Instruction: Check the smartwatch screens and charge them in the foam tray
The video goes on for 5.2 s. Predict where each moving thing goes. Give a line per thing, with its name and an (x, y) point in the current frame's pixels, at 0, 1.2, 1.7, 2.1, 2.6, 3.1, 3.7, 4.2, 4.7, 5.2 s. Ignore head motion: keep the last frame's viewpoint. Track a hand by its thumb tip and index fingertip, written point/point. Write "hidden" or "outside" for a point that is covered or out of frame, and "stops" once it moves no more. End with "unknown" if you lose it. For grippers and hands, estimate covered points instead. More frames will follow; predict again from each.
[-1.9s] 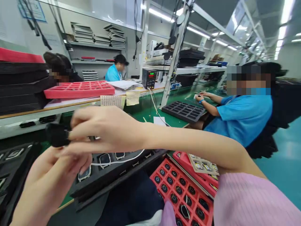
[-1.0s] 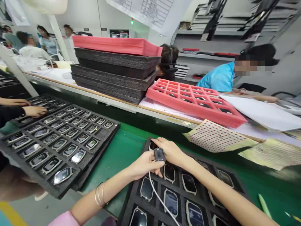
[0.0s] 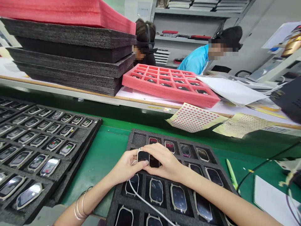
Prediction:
black charging puck with white cable: (139, 159) (144, 155) (155, 162) (152, 167) hidden hidden hidden hidden hidden (157, 170)
silver smartwatch: (143, 158) (141, 138) (140, 141) stops
gold smartwatch: (153, 141) hidden (153, 142) (155, 162) (156, 166) (156, 170) (156, 173) (156, 173) (155, 172) (154, 143)
left hand: (150, 161)/(150, 157) (153, 170)/(151, 155) (166, 176)/(162, 168) (167, 178)/(163, 163) (166, 175)/(162, 171) (165, 176)/(162, 177) (165, 180)/(160, 181) (167, 181)/(161, 181) (167, 180)/(164, 176) (168, 192)/(163, 179)
right hand: (145, 164)/(141, 150) (142, 144)/(140, 132) (154, 148)/(153, 142) (160, 172)/(153, 157) (162, 175)/(154, 162) (159, 170)/(153, 161) (137, 139)/(141, 140) (142, 147)/(142, 137) (158, 185)/(154, 164) (158, 148)/(157, 137)

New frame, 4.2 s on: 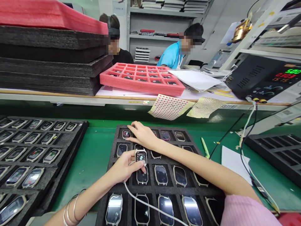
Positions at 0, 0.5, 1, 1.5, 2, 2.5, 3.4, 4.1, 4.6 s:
black charging puck with white cable: hidden hidden (141, 154) (141, 154) hidden hidden hidden (143, 159) (164, 150)
gold smartwatch: (141, 158) (140, 157) (139, 134) stops
silver smartwatch: (154, 133) (154, 133) (153, 133) (153, 133) (140, 154) (140, 159) (141, 161) (155, 136) (156, 137)
left hand: (147, 160)/(144, 161) (147, 159)/(147, 157) (150, 169)/(146, 160) (150, 167)/(147, 159) (148, 158)/(147, 155) (146, 161)/(147, 159) (145, 164)/(147, 161) (150, 167)/(150, 160) (172, 159)/(167, 154)
right hand: (127, 138)/(127, 129) (142, 166)/(137, 149) (142, 136)/(140, 128) (152, 139)/(150, 132) (144, 158)/(137, 151) (142, 167)/(137, 152) (142, 168)/(140, 155) (156, 140)/(155, 129) (167, 141)/(166, 135)

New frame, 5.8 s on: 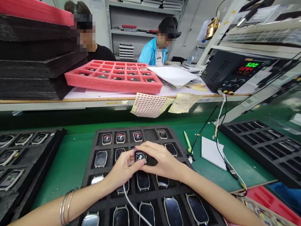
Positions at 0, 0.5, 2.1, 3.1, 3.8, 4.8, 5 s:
purple smartwatch: (140, 156) (141, 156) (152, 135) stops
silver smartwatch: (162, 134) (162, 134) (167, 134) (163, 135) (144, 162) stops
left hand: (148, 159)/(148, 158) (147, 160)/(148, 158) (153, 164)/(151, 155) (152, 169)/(148, 159) (149, 164)/(149, 162) (149, 164)/(151, 164) (149, 164)/(153, 157)
right hand: (140, 164)/(135, 149) (141, 165)/(137, 148) (167, 138)/(165, 133) (160, 143)/(157, 129) (143, 168)/(140, 153) stops

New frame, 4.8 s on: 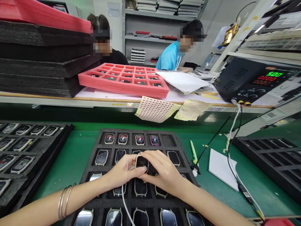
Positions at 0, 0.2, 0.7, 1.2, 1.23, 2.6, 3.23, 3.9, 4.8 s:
silver smartwatch: (142, 164) (142, 164) (141, 164) (141, 165) (142, 165) (143, 160) (141, 160) (141, 164) (142, 170)
left hand: (147, 169)/(149, 169) (147, 168)/(151, 162) (147, 169)/(146, 169) (144, 169)/(143, 173) (145, 171)/(144, 174) (148, 172)/(148, 166) (147, 168)/(147, 164) (146, 170)/(147, 166) (145, 179)/(147, 177)
right hand: (141, 171)/(140, 155) (140, 171)/(140, 155) (145, 173)/(139, 155) (147, 165)/(140, 155) (147, 168)/(140, 156) (144, 168)/(140, 151) (143, 166)/(139, 155) (141, 171)/(138, 158) (147, 174)/(140, 161)

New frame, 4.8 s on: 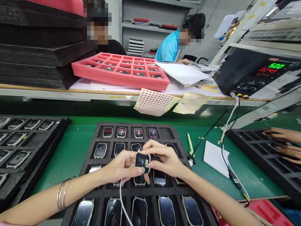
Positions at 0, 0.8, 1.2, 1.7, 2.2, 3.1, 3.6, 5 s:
black charging puck with white cable: hidden (141, 152) (142, 153) (145, 159) hidden hidden hidden (146, 160)
silver smartwatch: (142, 162) (168, 131) (167, 134) stops
silver smartwatch: (172, 149) (172, 149) (175, 150) (174, 150) (140, 157) (144, 163) (145, 164) (175, 152)
silver smartwatch: hidden (160, 151) (160, 151) (160, 151) (160, 151) (160, 151) (160, 151) (174, 153)
left hand: (145, 170)/(147, 168) (148, 166)/(146, 160) (149, 169)/(146, 162) (149, 180)/(149, 167) (147, 160)/(147, 156) (150, 168)/(150, 165) (150, 168)/(148, 165) (151, 172)/(155, 161)
right hand: (148, 165)/(141, 153) (166, 137)/(164, 127) (175, 150)/(170, 146) (172, 157)/(167, 144) (142, 163)/(137, 149) (143, 172)/(140, 152) (143, 173)/(142, 154) (167, 158)/(162, 149)

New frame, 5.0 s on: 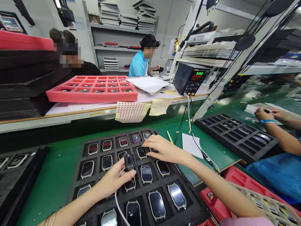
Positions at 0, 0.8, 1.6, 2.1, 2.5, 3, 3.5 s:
black charging puck with white cable: (129, 162) hidden hidden hidden hidden (111, 167) (109, 168)
silver smartwatch: (153, 149) (126, 159) (127, 165) (128, 167) (128, 167) (138, 150) hidden
left hand: (135, 170)/(138, 160) (131, 162)/(131, 161) (133, 167)/(134, 165) (134, 170)/(134, 167) (133, 172)/(135, 166) (120, 173)/(119, 167) (114, 174)/(115, 170)
right hand: (149, 155)/(143, 149) (129, 167)/(122, 157) (130, 172)/(122, 155) (130, 174)/(123, 158) (130, 174)/(124, 160) (139, 154)/(135, 145) (126, 161)/(122, 156)

